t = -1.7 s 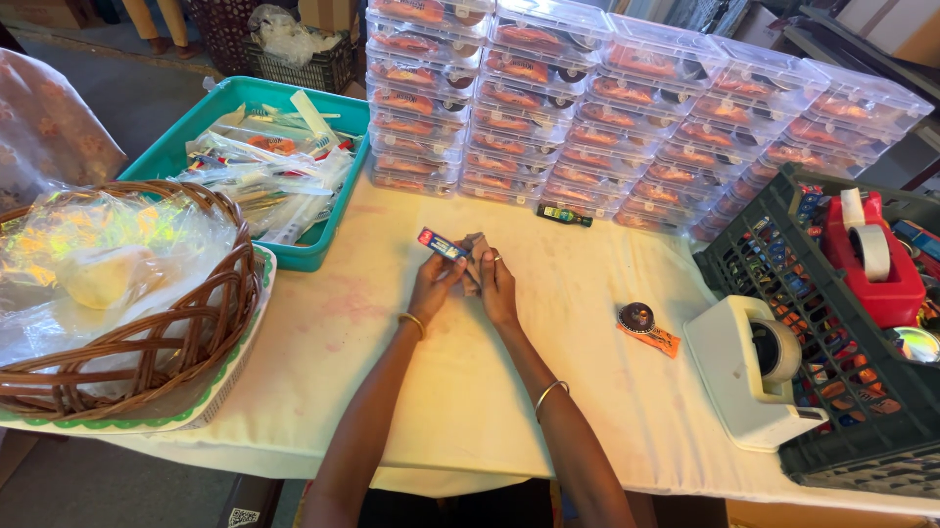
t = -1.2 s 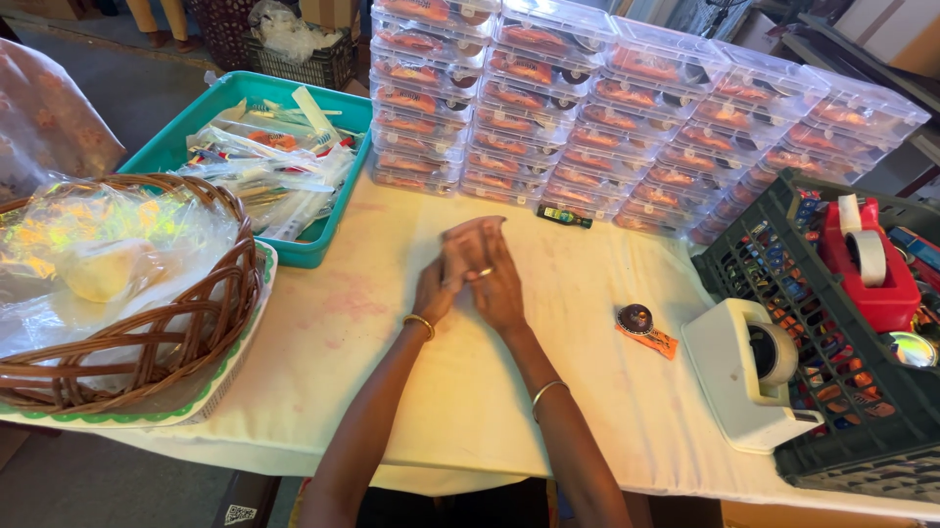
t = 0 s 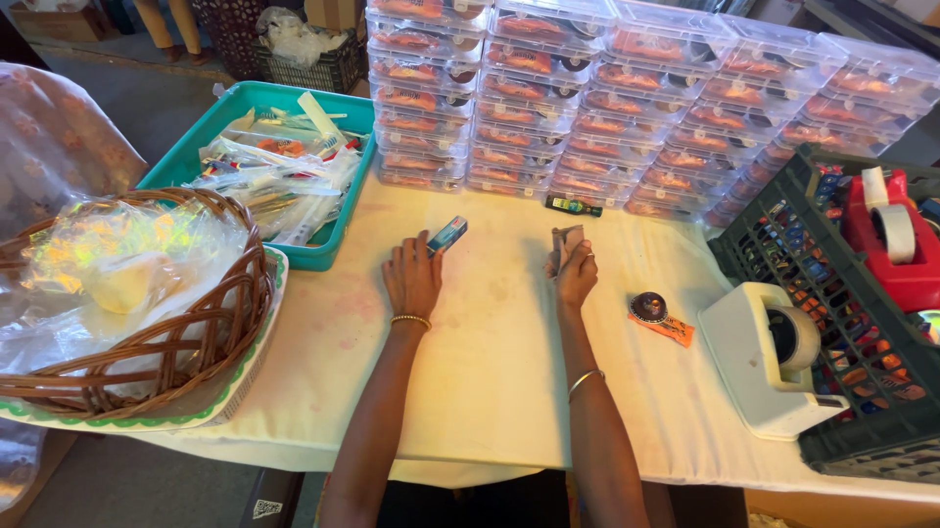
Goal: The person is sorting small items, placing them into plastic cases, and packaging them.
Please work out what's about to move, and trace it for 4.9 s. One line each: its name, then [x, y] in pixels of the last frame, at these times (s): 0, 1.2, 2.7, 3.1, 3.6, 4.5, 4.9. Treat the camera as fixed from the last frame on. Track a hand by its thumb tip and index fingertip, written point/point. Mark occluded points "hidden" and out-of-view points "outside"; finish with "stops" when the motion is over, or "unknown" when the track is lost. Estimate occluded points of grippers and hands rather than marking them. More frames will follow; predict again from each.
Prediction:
small brown wiping cloth: [566, 245] [519, 251] [499, 244] [513, 246] [513, 252] [492, 245] [477, 243]
round dark brown ridged container: [649, 307] [632, 273] [485, 249] [501, 256] [500, 259] hidden hidden
left hand: [442, 252]/[430, 232] [631, 295]/[641, 259] [488, 250]/[489, 234] [495, 256]/[497, 239] [488, 252]/[496, 243] [481, 252]/[494, 258] [482, 263]/[487, 265]
right hand: [586, 239]/[560, 247] [527, 250]/[526, 253] [510, 254]/[508, 239] [516, 254]/[518, 230] [515, 259]/[517, 245] [495, 263]/[490, 232] [483, 274]/[478, 241]

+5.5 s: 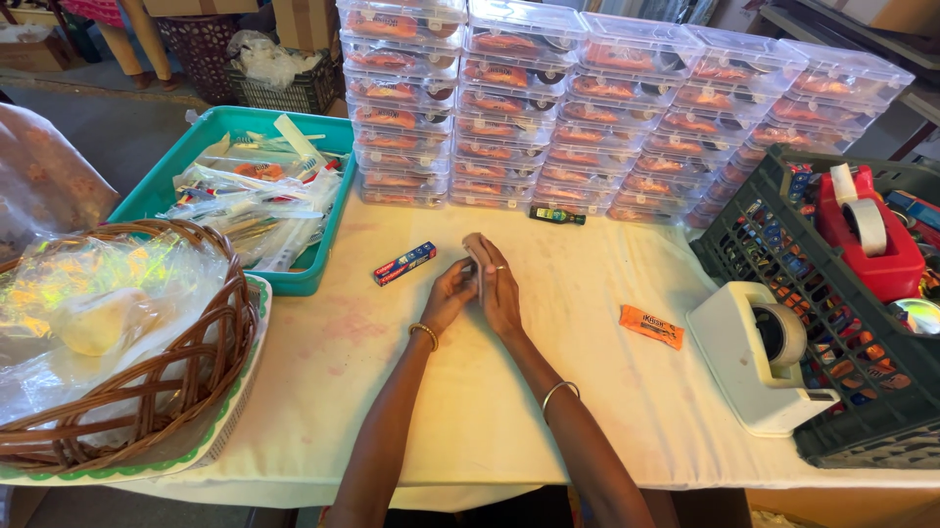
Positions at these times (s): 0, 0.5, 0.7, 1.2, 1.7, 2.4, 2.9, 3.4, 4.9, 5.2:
small brown wiping cloth: [474, 252] [484, 263] [481, 263] [476, 260] [472, 254] [498, 263] [452, 255] [469, 255] [454, 258] [477, 259]
round dark brown ridged container: [472, 273] [477, 278] [477, 276] [475, 273] [471, 280] [476, 276] [453, 286] [464, 290] [458, 285] [468, 282]
left hand: [475, 283]/[477, 263] [481, 294]/[483, 269] [481, 290]/[483, 272] [479, 288]/[477, 267] [474, 284]/[477, 278] [488, 291]/[466, 262] [463, 283]/[448, 260] [469, 286]/[466, 275] [464, 284]/[458, 271] [472, 288]/[471, 262]
right hand: [493, 262]/[483, 241] [493, 265]/[476, 251] [500, 258]/[479, 246] [487, 264]/[478, 247] [478, 271]/[473, 248] [494, 261]/[496, 258] [459, 276]/[453, 251] [475, 268]/[472, 250] [462, 278]/[456, 257] [474, 265]/[478, 245]

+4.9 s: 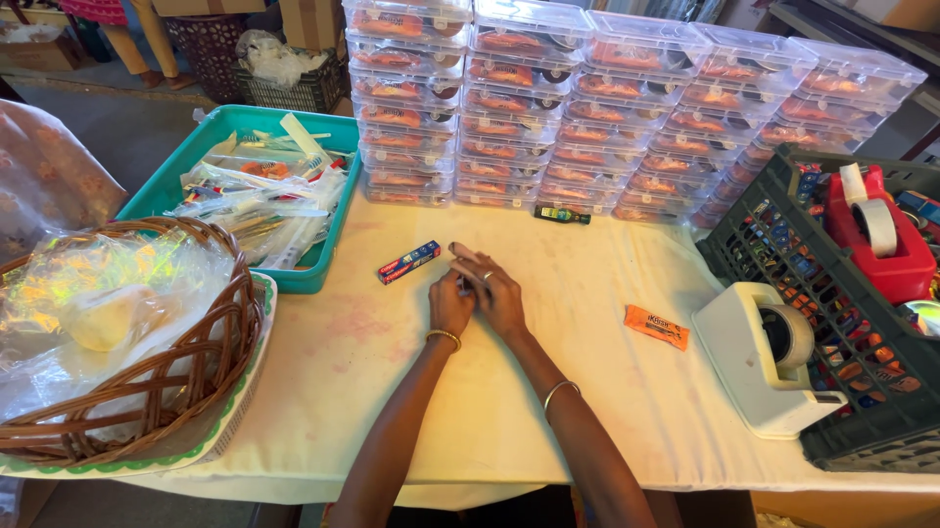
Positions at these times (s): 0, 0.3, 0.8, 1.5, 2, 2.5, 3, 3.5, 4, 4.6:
small brown wiping cloth: [463, 257] [486, 257] [461, 252] [487, 254] [488, 253] [470, 262] [494, 260] [503, 262] [460, 262] [473, 262]
round dark brown ridged container: [466, 283] [477, 281] [463, 284] [472, 275] [476, 276] [465, 283] [484, 276] [477, 266] [456, 284] [462, 277]
left hand: [471, 283]/[466, 269] [480, 287]/[479, 260] [473, 281]/[469, 272] [479, 285]/[476, 260] [485, 286]/[479, 260] [472, 290]/[463, 260] [492, 292]/[488, 260] [481, 277]/[469, 254] [445, 262]/[455, 262] [470, 280]/[469, 253]
right hand: [470, 276]/[464, 256] [483, 264]/[486, 243] [468, 277]/[461, 253] [480, 265]/[483, 251] [484, 264]/[484, 253] [470, 279]/[468, 258] [503, 254]/[487, 260] [495, 258]/[504, 243] [468, 271]/[462, 248] [483, 261]/[479, 236]

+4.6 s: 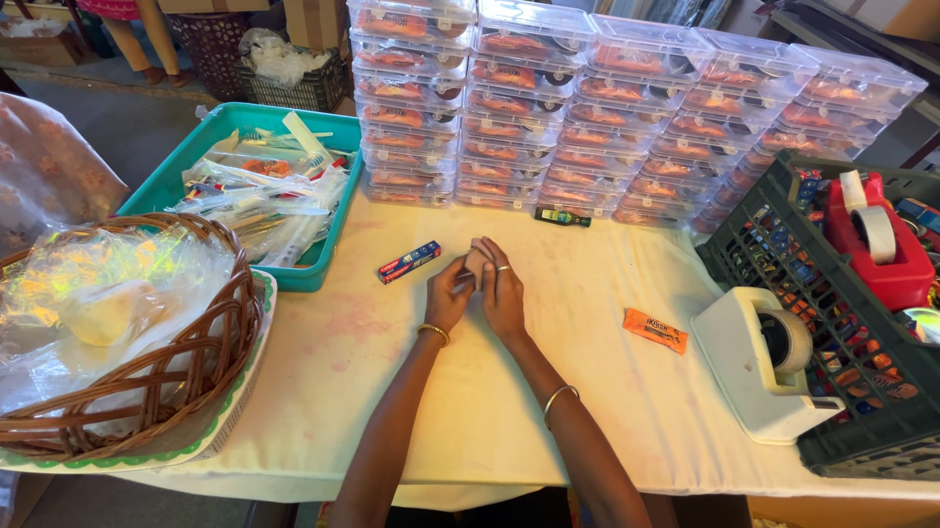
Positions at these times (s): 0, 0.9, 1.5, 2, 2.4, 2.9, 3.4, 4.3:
small brown wiping cloth: [477, 263] [468, 264] [468, 265] [469, 257] [479, 254] [464, 264] [454, 269] [465, 267]
left hand: [473, 281]/[473, 254] [464, 276]/[466, 260] [476, 278]/[466, 254] [474, 272]/[466, 258] [483, 282]/[476, 256] [466, 269]/[471, 267] [460, 268]/[470, 284] [473, 285]/[478, 273]
right hand: [487, 261]/[483, 236] [477, 269]/[477, 240] [479, 267]/[479, 240] [479, 268]/[484, 243] [496, 261]/[488, 241] [473, 272]/[469, 245] [461, 282]/[459, 250] [467, 276]/[465, 252]

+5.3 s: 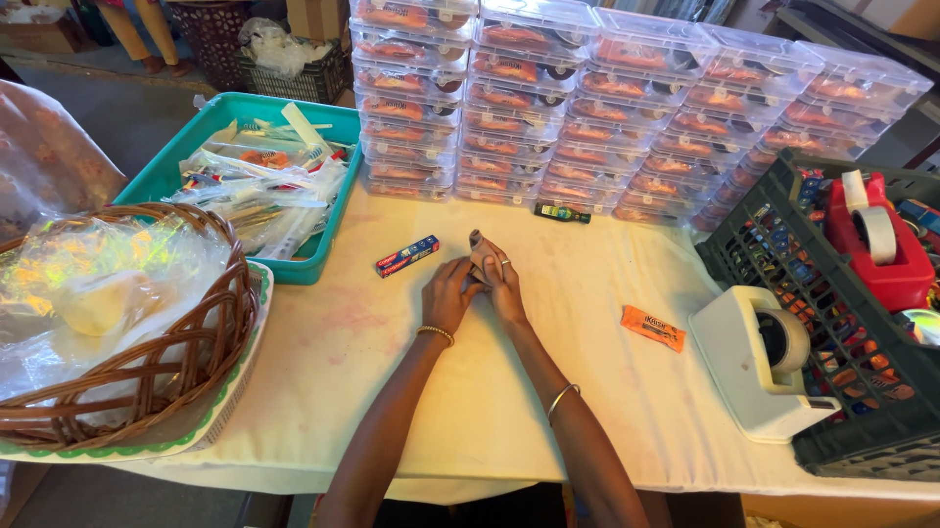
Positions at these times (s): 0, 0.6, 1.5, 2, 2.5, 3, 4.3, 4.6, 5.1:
small brown wiping cloth: [482, 255] [503, 262] [505, 262] [523, 255] [479, 262] [468, 260] [497, 265] [523, 254] [476, 245]
round dark brown ridged container: [473, 274] [445, 254] stops
orange sachet: [652, 329] [652, 329] [659, 332] [494, 255] [482, 249] [481, 247] [492, 297] [510, 292] hidden
left hand: [481, 287]/[471, 262] [445, 269]/[443, 236] [629, 329]/[632, 324] [472, 253]/[473, 254] [443, 253]/[473, 255] [445, 248]/[488, 243] [497, 264]/[504, 268] [516, 295]/[524, 271] [466, 258]/[462, 238]
right hand: [489, 256]/[482, 242] [497, 261]/[501, 255] [505, 269]/[507, 253] [535, 249]/[530, 249] [469, 274]/[467, 252] [473, 276]/[465, 253] [492, 270]/[501, 248] [533, 250]/[521, 253] [468, 271]/[481, 235]

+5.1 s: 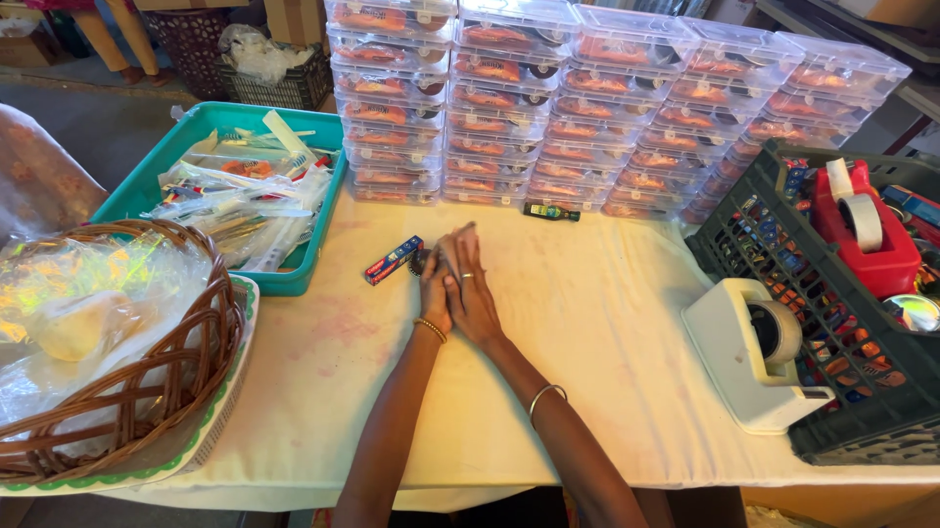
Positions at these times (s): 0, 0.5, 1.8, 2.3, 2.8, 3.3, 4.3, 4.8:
small brown wiping cloth: [457, 248] [453, 250] [452, 262] [467, 265] [448, 261] [459, 256] [436, 254] [491, 250]
orange sachet: hidden hidden hidden [465, 298] [462, 253] [454, 289] [469, 287] [476, 286]
left hand: [449, 261]/[444, 240] [460, 273]/[452, 245] [422, 264]/[449, 263] [473, 261]/[483, 266] [437, 251]/[458, 245] [442, 253]/[464, 246] [435, 257]/[451, 239] [479, 276]/[485, 256]
right hand: [450, 274]/[461, 237] [464, 270]/[470, 233] [453, 280]/[451, 254] [473, 270]/[478, 252] [449, 282]/[446, 254] [465, 271]/[470, 245] [436, 279]/[433, 245] [505, 247]/[507, 225]

